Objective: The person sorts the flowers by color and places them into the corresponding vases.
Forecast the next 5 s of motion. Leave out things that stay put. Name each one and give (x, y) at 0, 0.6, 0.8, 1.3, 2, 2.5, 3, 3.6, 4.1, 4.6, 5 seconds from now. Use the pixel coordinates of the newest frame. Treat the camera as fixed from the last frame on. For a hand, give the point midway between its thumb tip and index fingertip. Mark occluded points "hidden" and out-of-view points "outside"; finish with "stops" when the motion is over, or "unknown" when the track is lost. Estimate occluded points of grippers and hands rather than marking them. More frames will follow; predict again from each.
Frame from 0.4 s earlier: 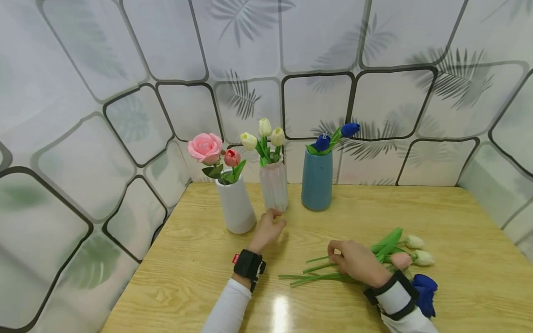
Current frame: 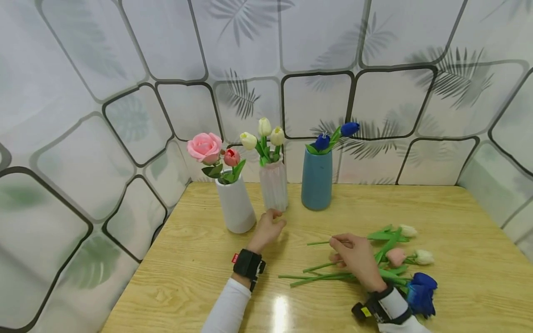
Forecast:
white tulip: (379, 236) (383, 231) (384, 230) (380, 222) (378, 165) (316, 134) (284, 140) (274, 149) stops
left hand: (283, 217) (282, 217) (281, 217) (273, 209) (271, 183) (272, 183) (272, 183) (271, 184) (266, 198) (274, 207) (278, 207)

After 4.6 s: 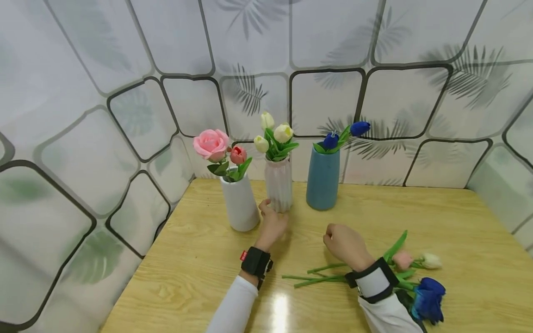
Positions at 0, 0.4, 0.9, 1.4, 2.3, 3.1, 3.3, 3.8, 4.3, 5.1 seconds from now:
white tulip: (391, 265) (391, 265) (394, 263) (388, 250) (382, 237) (386, 239) (381, 229) (385, 229) (387, 193) (316, 148)
left hand: (278, 206) (283, 207) (284, 205) (284, 204) (282, 203) (276, 200) (275, 198) (274, 188) stops
right hand: (325, 238) (329, 247) (333, 271) (326, 248) (333, 230) (346, 229) (349, 224) (349, 218) (334, 181) (288, 150)

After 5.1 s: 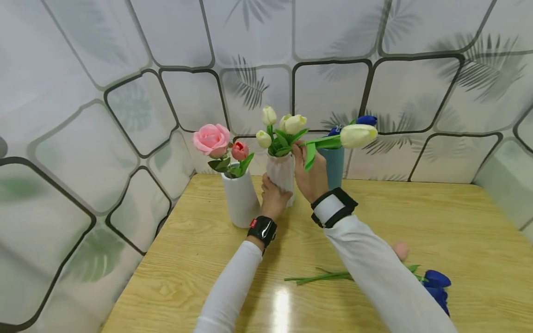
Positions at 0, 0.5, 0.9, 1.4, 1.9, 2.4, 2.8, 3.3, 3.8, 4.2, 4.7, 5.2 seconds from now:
white tulip: (321, 143) (289, 132) (281, 149) stops
blue tulip: (420, 277) (420, 277) (420, 277) (420, 277) (420, 277) (420, 277) (420, 277) (420, 277) (420, 277) (422, 279) (406, 269) (395, 257)
pale pink tulip: (398, 252) (398, 252) (398, 252) (398, 252) (398, 252) (398, 252) (398, 252) (398, 252) (398, 252) (398, 252) (389, 249) (383, 241)
left hand: (279, 181) (279, 182) (278, 182) (278, 182) (278, 186) (294, 199) (300, 204) (298, 203) stops
right hand: (292, 146) (285, 155) (294, 159) (309, 208) (336, 229) (349, 237) (341, 251) (337, 261) (330, 269) (329, 269) (327, 237) (326, 225)

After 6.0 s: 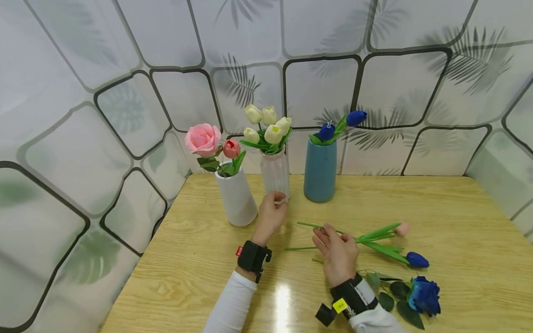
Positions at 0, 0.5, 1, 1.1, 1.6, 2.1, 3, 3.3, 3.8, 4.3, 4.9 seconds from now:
blue tulip: (376, 247) (381, 239) (383, 231) (382, 227) (403, 224) (411, 243) (363, 152) (345, 124) (326, 121) (327, 137) (327, 137)
pale pink tulip: (369, 238) (374, 263) stops
left hand: (285, 199) (284, 199) (268, 201) (272, 203) (301, 201) (310, 175) (314, 171) (314, 171) (314, 172) (314, 172) (311, 178)
right hand: (332, 229) (335, 223) (340, 221) (339, 220) (353, 214) (350, 199) (331, 138) (329, 132) (334, 133) (339, 161) (336, 197)

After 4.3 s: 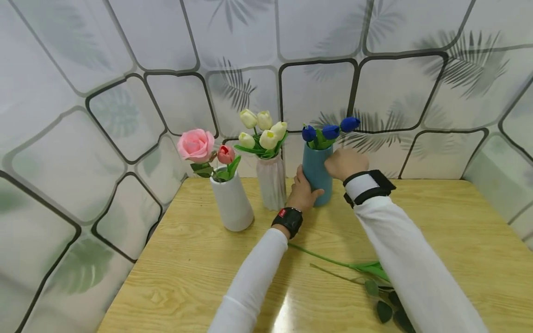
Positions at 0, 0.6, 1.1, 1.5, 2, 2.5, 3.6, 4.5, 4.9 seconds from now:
pale pink tulip: (367, 268) (367, 268) (367, 268) (364, 270) (381, 262) (354, 231) (359, 245) (359, 238) (352, 229)
left hand: (311, 175) (307, 182) (311, 200) (316, 209) (301, 208) (283, 198) (262, 218) (228, 202) (228, 202)
right hand: (336, 165) (333, 201) (327, 235) (332, 254) (332, 245) (328, 234) (331, 246) (329, 236) (308, 218)

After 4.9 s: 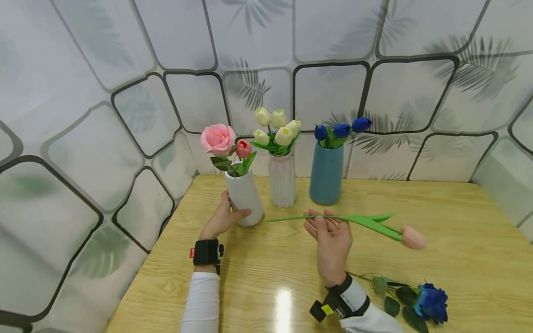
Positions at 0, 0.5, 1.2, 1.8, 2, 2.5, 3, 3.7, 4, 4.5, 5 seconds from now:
pale pink tulip: (365, 222) (310, 204) (246, 169) (236, 171) stops
blue rose: (410, 296) (410, 296) (410, 296) (410, 296) (410, 296) (410, 296) (410, 296) (421, 295) (403, 262) (358, 210) (362, 211)
left hand: (241, 198) (241, 197) (241, 197) (241, 197) (241, 197) (233, 196) (222, 184) (220, 182) (222, 182) (222, 184) (233, 198)
right hand: (320, 213) (269, 185) (249, 174) (257, 183) (268, 198) (316, 242) (342, 265) (343, 257) (344, 246) (336, 240) (347, 239)

